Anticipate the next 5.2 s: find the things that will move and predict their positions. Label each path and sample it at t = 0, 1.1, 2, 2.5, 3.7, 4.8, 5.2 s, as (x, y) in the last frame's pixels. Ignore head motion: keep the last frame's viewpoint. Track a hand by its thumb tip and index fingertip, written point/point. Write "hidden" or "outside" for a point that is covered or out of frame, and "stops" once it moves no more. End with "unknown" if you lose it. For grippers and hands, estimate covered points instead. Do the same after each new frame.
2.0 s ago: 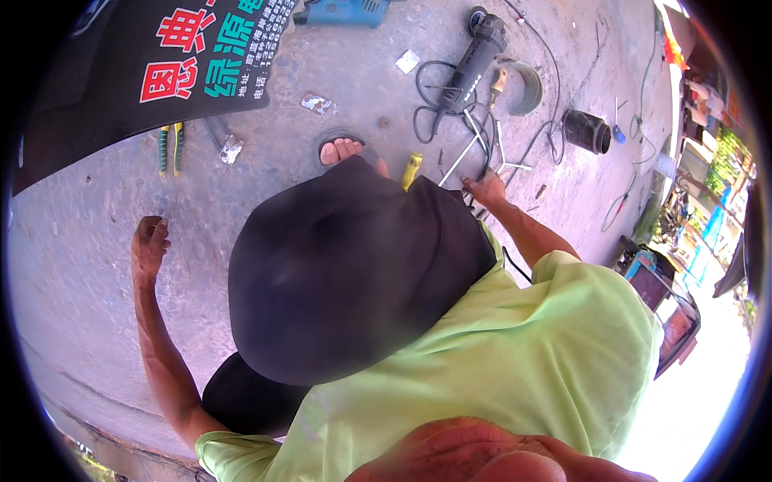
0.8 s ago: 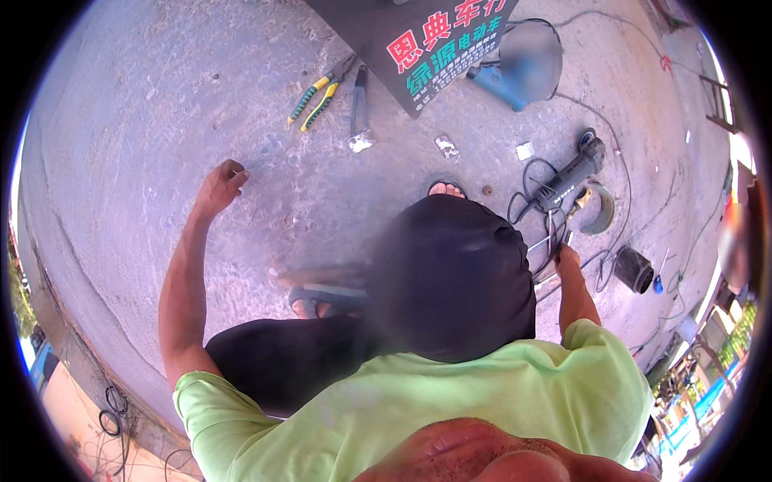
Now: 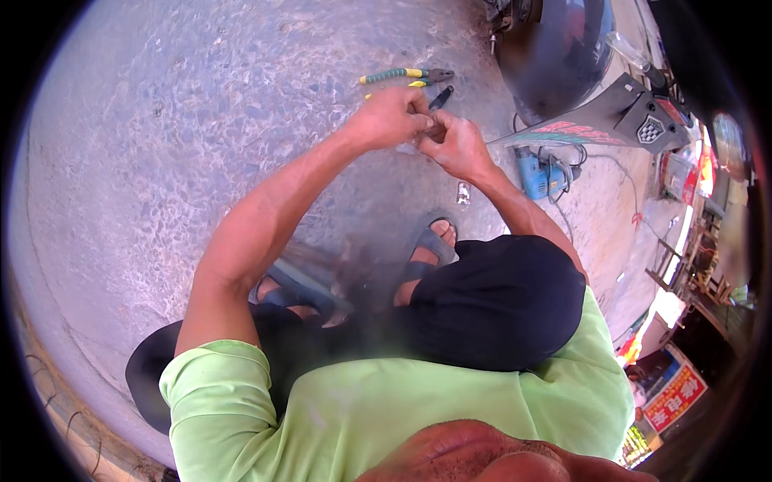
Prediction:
left hand: (427, 124)/(420, 119) (492, 8)/(491, 5) (498, 5)/(495, 10) stops
right hand: (423, 140)/(428, 130) (447, 102)/(458, 88) stops

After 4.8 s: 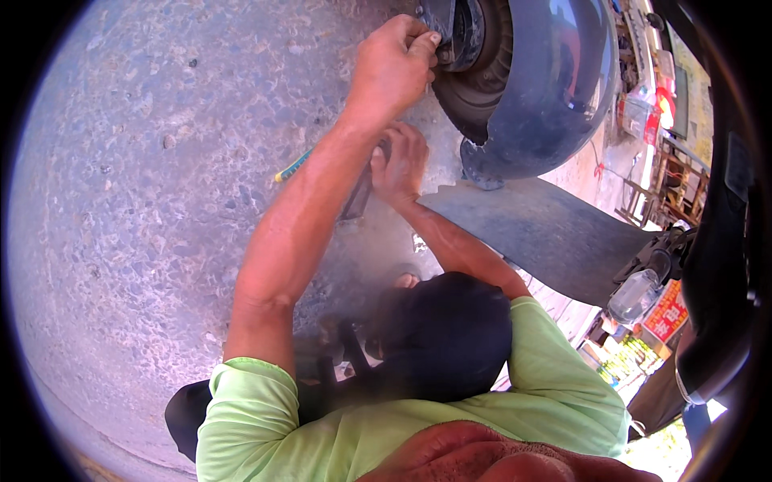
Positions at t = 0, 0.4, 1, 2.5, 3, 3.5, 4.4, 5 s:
small metal bolt: (437, 37) (433, 37) (434, 29) (437, 36) (434, 37) (436, 39) (434, 44) (417, 38)
left hand: (434, 36)/(429, 40) (433, 35)/(427, 39) (432, 30)/(421, 37) (438, 35)/(428, 38) (434, 41)/(430, 31) (435, 39)/(429, 39) (433, 45)/(428, 42) (383, 95)/(386, 89)

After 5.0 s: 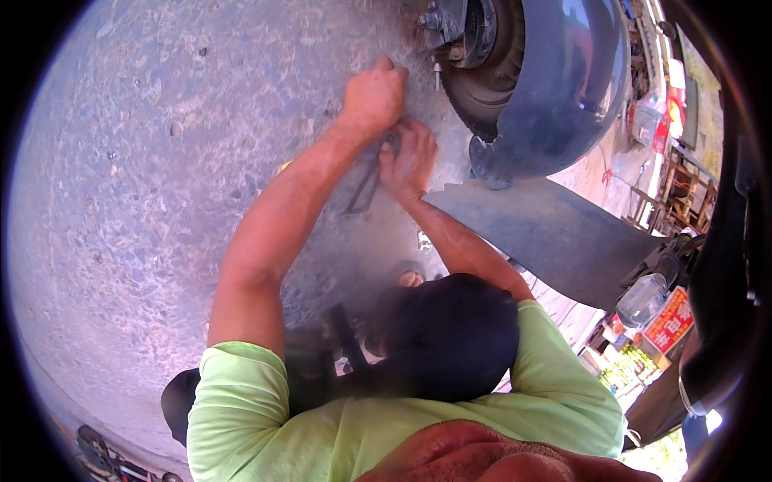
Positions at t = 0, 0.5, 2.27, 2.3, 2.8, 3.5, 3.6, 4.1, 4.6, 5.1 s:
black triangular metal bracket: hidden hidden hidden hidden hidden (550, 91) (550, 91) (550, 91) (550, 91) (536, 67)
left hand: (394, 90)/(397, 84) (412, 35)/(410, 24) (425, 26)/(420, 21) (420, 24)/(415, 19) unknown
right hand: (385, 146)/(396, 124) (385, 147)/(396, 127) (384, 146)/(395, 126) (384, 145)/(395, 125) (360, 135)/(376, 111) (361, 210)/(357, 192) (370, 210)/(364, 198) (508, 226)/(497, 232) (542, 104)/(521, 90) (524, 80)/(509, 60)

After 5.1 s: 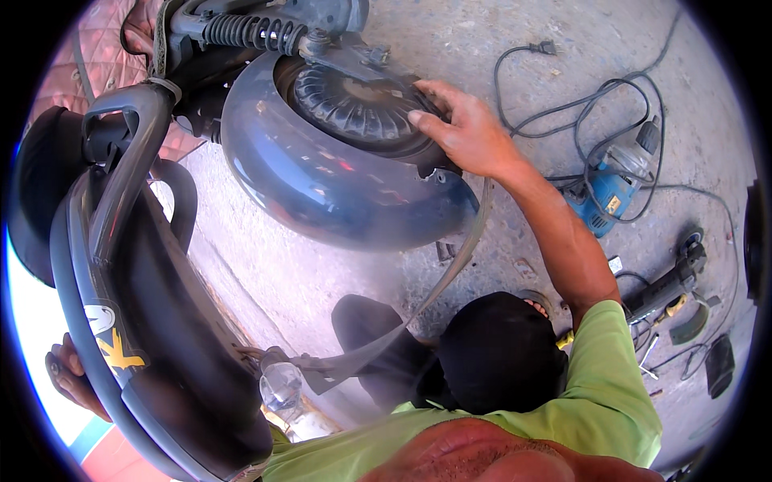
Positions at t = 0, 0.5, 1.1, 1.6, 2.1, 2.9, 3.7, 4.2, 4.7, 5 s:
small metal bolt: hidden hidden hidden hidden (37, 328) (330, 190) (344, 130) (342, 139) stops
black triangular metal bracket: (408, 89) (383, 103) (270, 77) hidden hidden hidden hidden hidden hidden hidden
left hand: (53, 353)/(47, 340) (52, 351)/(47, 339) (54, 349)/(48, 337) (53, 363)/(46, 349) (47, 337)/(39, 325) (327, 199)/(333, 184) (339, 136)/(342, 127) (339, 145)/(339, 138) stops
right hand: (413, 118)/(417, 87) (380, 148)/(386, 102) (329, 130)/(335, 80) (284, 124)/(305, 100) (450, 43)/(439, 48) unknown

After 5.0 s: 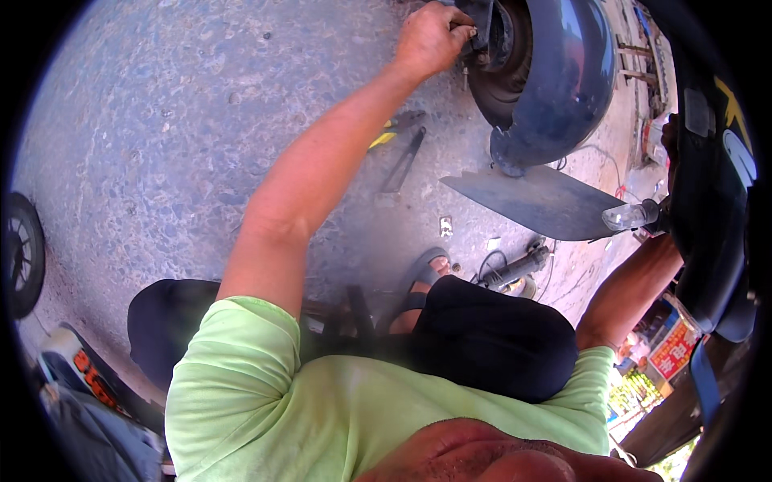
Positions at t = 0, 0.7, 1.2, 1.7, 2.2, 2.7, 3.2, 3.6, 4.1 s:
small metal bolt: (473, 29) (472, 30) (471, 29) (415, 33) (408, 73) (419, 46) (381, 75) (381, 81) (376, 72)
black triangular metal bracket: (404, 163) (404, 163) (404, 163) (404, 163) (404, 163) (404, 163) (406, 162) (413, 161) (436, 141)
small silver clamp plate: (387, 200) (387, 200) (387, 200) (387, 200) (392, 195) (434, 184) (371, 163) (375, 165) (454, 150)
left hand: (470, 28)/(464, 23) (469, 26)/(460, 20) (466, 25)/(456, 22) (411, 33)/(407, 29) (404, 74)/(403, 69) (416, 49)/(415, 43) (379, 78)/(379, 75) (378, 82)/(376, 78) (374, 74)/(376, 72)
right hand: (716, 158)/(711, 146) (715, 165)/(711, 154) (715, 164)/(710, 153) (695, 255)/(693, 242) (401, 190)/(416, 186) (426, 187)/(426, 175) (382, 169)/(417, 163) (369, 180)/(399, 168) (444, 156)/(445, 155)

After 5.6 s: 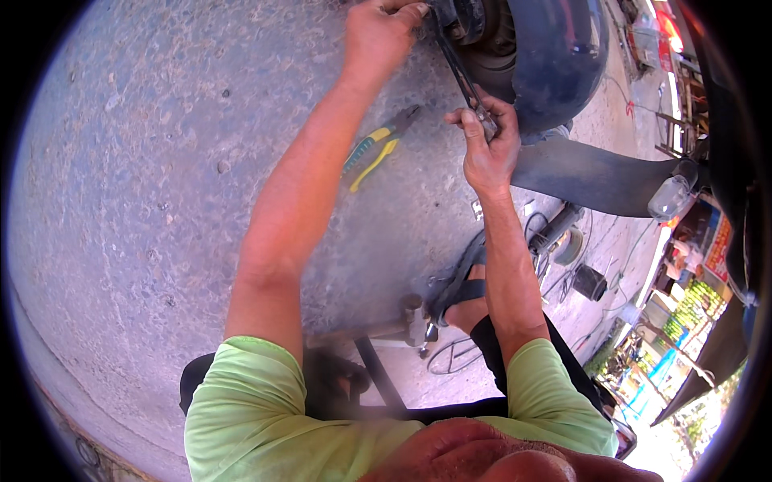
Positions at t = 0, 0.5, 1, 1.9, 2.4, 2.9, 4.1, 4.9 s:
black triangular metal bracket: (456, 66) (462, 65) (459, 64) (474, 58) stops
small silver clamp plate: (486, 125) (496, 123) (491, 120) (512, 114) (519, 111) (527, 107) (520, 99) (519, 97)
right hand: (466, 112)/(476, 101) (473, 111)/(479, 101) (468, 112)/(475, 97) (485, 102)/(492, 91) (493, 100)/(496, 92) (500, 96)/(504, 91) (523, 99)/(507, 96) (524, 99)/(510, 95)

